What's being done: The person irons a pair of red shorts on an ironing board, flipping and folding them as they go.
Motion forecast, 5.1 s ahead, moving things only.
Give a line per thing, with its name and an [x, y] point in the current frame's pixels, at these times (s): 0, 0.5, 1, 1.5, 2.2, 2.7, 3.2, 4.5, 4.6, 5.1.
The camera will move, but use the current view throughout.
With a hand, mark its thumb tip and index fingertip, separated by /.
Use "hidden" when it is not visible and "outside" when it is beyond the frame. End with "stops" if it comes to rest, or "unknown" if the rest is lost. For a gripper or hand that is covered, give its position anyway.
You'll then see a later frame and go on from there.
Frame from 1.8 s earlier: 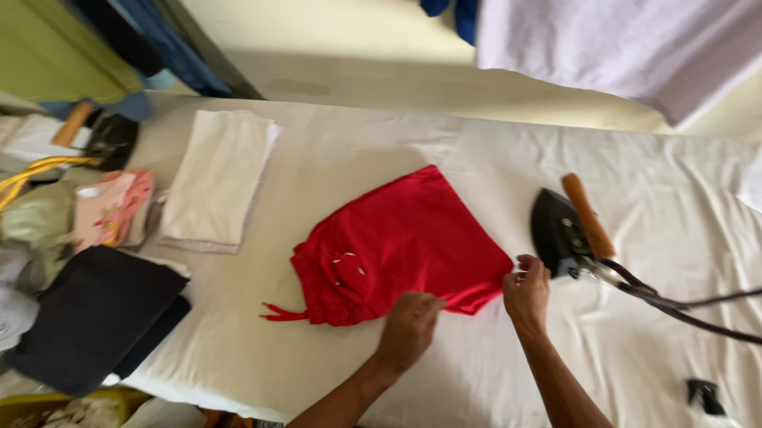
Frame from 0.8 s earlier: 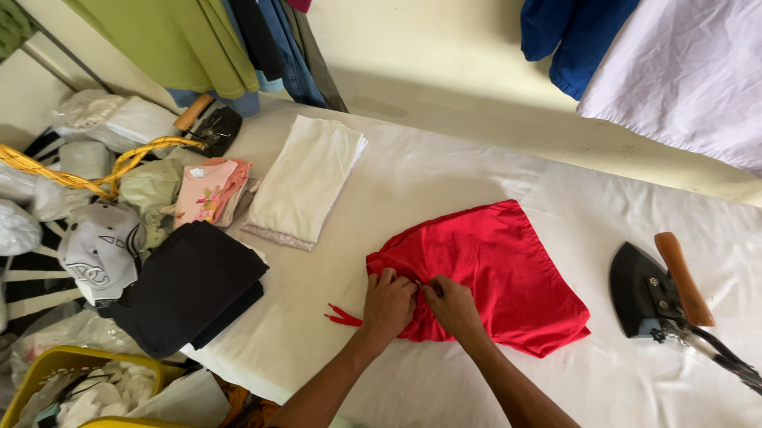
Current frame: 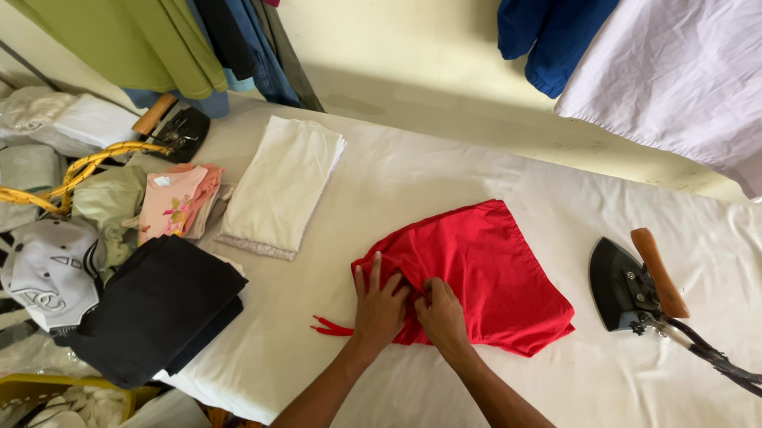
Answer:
red drawstring shorts: [464, 276] [468, 276] [468, 277] [460, 277] [447, 278] [442, 281] [443, 286] [471, 320] [474, 320] [461, 314]
left hand: [403, 298]/[410, 288] [379, 281]/[375, 254] [378, 281]/[356, 251] [387, 283]/[356, 271] [391, 268]/[366, 269] [498, 377]/[512, 377] [506, 385]/[513, 387] outside outside/[552, 419] [527, 379]/[516, 343]
right hand: [420, 299]/[424, 294] [408, 295]/[419, 293] [399, 302]/[405, 296] [509, 280]/[533, 267] [541, 326]/[540, 319] [540, 343]/[546, 338] [545, 350]/[557, 343] [582, 394]/[584, 382] [574, 385]/[579, 367] [542, 369]/[547, 336]

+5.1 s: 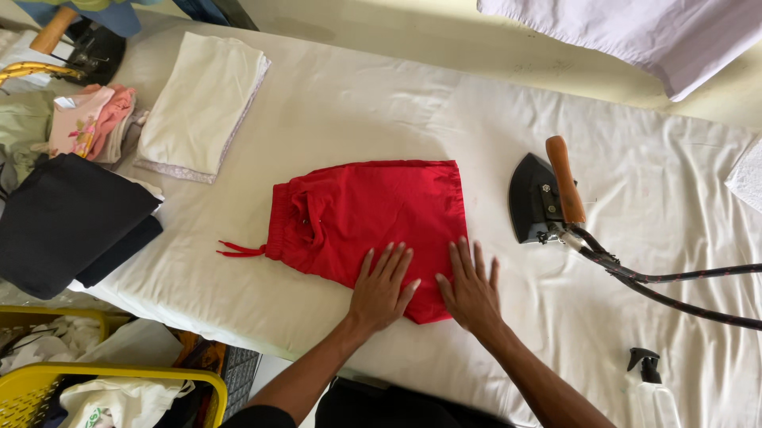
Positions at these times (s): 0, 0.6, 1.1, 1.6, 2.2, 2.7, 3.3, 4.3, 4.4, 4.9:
black steam iron with wooden handle and black hose: [543, 197] [543, 197] [543, 197] [495, 222] [405, 294] [431, 167] [410, 316] [395, 191] stops
left hand: [417, 285]/[412, 254] [345, 203]/[328, 177] [483, 213]/[485, 186] [426, 197]/[426, 170] [302, 209]/[307, 191] [281, 203]/[282, 181] [308, 192]/[315, 173] [300, 230]/[295, 231] [291, 224]/[288, 225] [268, 231]/[271, 229]
right hand: [436, 277]/[448, 248] [401, 195]/[420, 170] [510, 184]/[524, 160] [506, 212]/[524, 212] [414, 298]/[418, 290] [425, 150]/[444, 148] [424, 321]/[424, 318] [399, 171]/[407, 172] stops

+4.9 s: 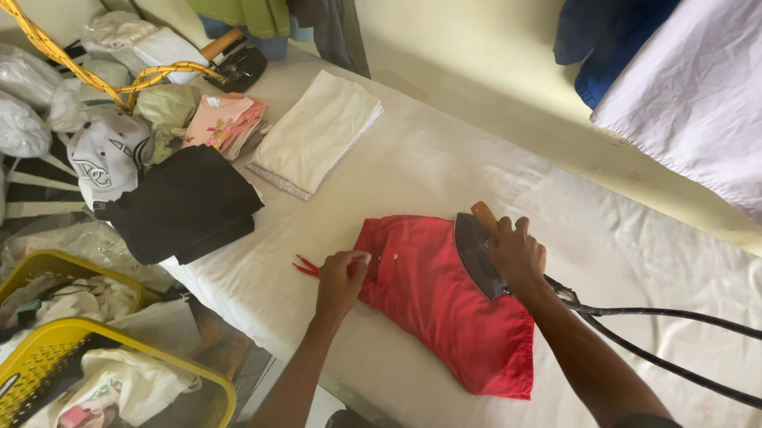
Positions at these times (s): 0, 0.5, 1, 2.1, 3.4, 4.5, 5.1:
red drawstring shorts: [445, 297] [445, 297] [445, 297] [445, 297] [445, 297] [422, 298] [414, 287]
black steam iron with wooden handle and black hose: [487, 253] [387, 272] [422, 247] [514, 355] [589, 290] stops
left hand: [370, 258]/[370, 257] [321, 220]/[327, 215] [299, 209]/[308, 207] [474, 252]/[479, 248] [371, 311]/[397, 293] [378, 231]/[387, 219] [390, 260]/[390, 222]
right hand: [494, 238]/[503, 239] [393, 261]/[407, 262] [425, 238]/[438, 232] [530, 347]/[532, 326] [458, 394]/[472, 355] [518, 254]/[531, 238] [460, 302]/[484, 277]

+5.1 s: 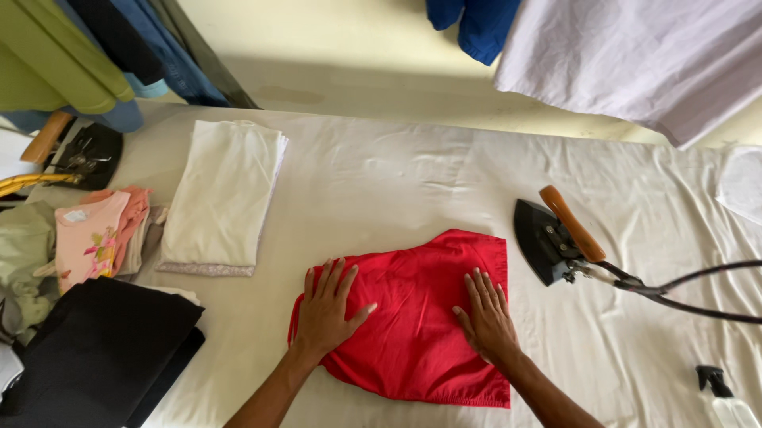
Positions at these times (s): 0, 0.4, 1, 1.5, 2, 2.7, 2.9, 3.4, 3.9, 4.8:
black steam iron with wooden handle and black hose: [552, 239] [552, 239] [552, 239] [552, 239] [552, 239] [546, 244] [544, 250] [447, 379] [449, 281] [420, 320]
left hand: [371, 305]/[352, 265] [321, 296]/[312, 297] [334, 323]/[312, 307] [369, 315]/[364, 296] [418, 301]/[403, 270] [467, 274]/[467, 249] [429, 277]/[427, 252] [389, 273]/[383, 250] [337, 290]/[330, 267] [327, 290]/[329, 273]
right hand: [454, 310]/[464, 275] [364, 316]/[363, 284] [353, 315]/[352, 283] [435, 274]/[441, 249] [458, 266]/[464, 237] [548, 241]/[574, 222] [556, 243]/[570, 238] [460, 385]/[448, 368] [454, 272]/[460, 266] [431, 313]/[432, 299]

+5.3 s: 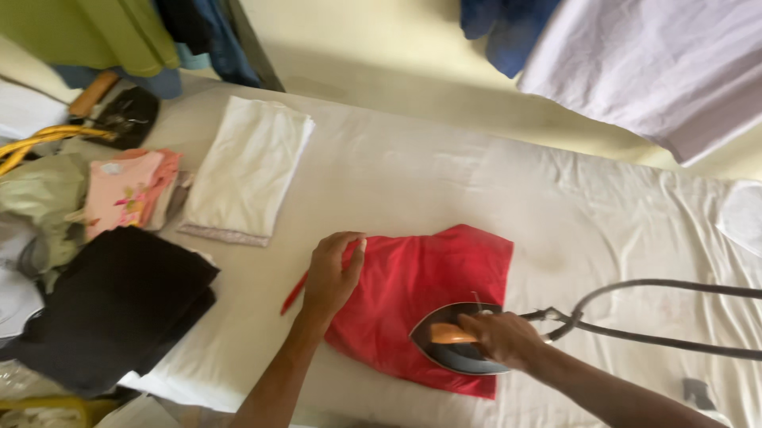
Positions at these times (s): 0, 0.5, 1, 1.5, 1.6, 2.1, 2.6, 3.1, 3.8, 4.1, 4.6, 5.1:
red drawstring shorts: [423, 304] [423, 304] [423, 304] [423, 304] [423, 304] [423, 304] [423, 304] [423, 304] [423, 304] [414, 315] [410, 320] [406, 312]
black steam iron with wooden handle and black hose: [462, 339] [488, 251] [486, 256] [345, 314] [331, 328] [454, 369] [532, 271] [547, 259] stops
left hand: [364, 244]/[367, 236] [413, 245]/[412, 239] [342, 262]/[342, 251] [253, 265]/[256, 243] [241, 274]/[252, 250] [332, 274]/[347, 262] [474, 299]/[475, 292] [499, 321]/[500, 316] [458, 237]/[451, 220] [458, 256]/[459, 246] [456, 290]/[456, 274] [484, 392]/[477, 378]
right hand: [477, 339]/[467, 324] [491, 262]/[502, 232] [493, 242]/[500, 237] [353, 298]/[350, 275] [326, 315]/[326, 291] [458, 360]/[450, 336] [542, 258]/[555, 253] [558, 240]/[571, 236] [552, 248]/[572, 212] [494, 262]/[495, 233] [483, 295]/[484, 270] [490, 283]/[497, 279]

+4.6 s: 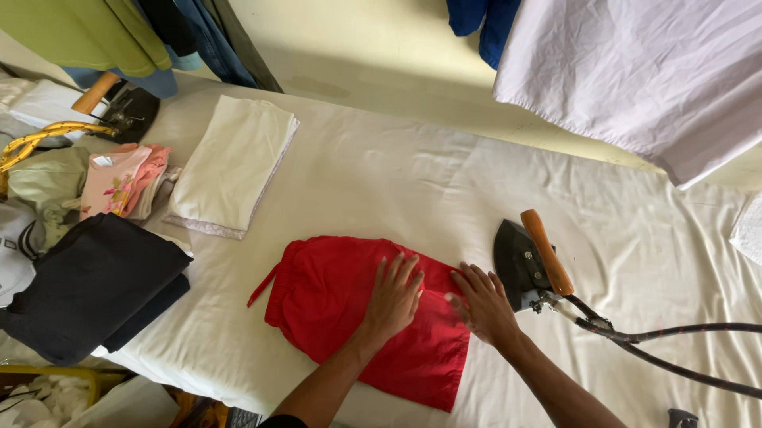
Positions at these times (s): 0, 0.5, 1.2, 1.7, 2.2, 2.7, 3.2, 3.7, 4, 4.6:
red drawstring shorts: [369, 319] [370, 311] [310, 304] [310, 293] [310, 293] [307, 291] [306, 303] [258, 342] [196, 352] [184, 292]
left hand: [418, 292]/[421, 275] [443, 399]/[436, 384] [253, 347]/[258, 346] [277, 324]/[278, 297] [284, 297]/[279, 266] [322, 347]/[324, 319] [278, 350]/[251, 354] [220, 371]/[239, 367] [144, 378]/[175, 370] [121, 313]/[151, 304]
right hand: [446, 298]/[454, 273] [455, 287]/[463, 282] [273, 231]/[290, 248] [292, 278]/[295, 254] [290, 258]/[297, 232] [330, 248]/[337, 226] [340, 271]/[359, 278] [291, 299]/[305, 314] [236, 316]/[247, 322] [238, 257]/[245, 263]

